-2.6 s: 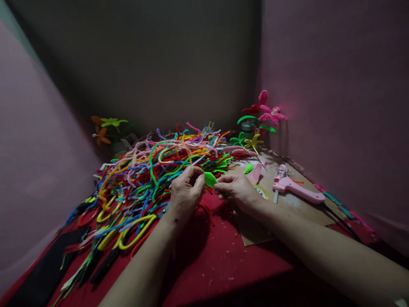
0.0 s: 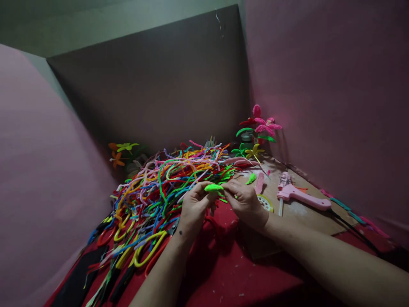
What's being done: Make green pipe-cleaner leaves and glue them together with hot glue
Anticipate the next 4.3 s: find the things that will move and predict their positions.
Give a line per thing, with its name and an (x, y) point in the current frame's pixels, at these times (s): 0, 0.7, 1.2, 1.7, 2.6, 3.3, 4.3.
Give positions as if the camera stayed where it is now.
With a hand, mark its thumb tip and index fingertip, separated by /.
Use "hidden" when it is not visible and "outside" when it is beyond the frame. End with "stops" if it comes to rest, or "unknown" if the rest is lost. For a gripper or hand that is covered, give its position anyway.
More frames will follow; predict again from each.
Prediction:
green pipe-cleaner leaf: (213, 188) (215, 184) (214, 184) (214, 189) (218, 192) (219, 195) (213, 188)
left hand: (219, 193)/(216, 189) (221, 192)/(220, 191) (220, 193)/(221, 196) unknown

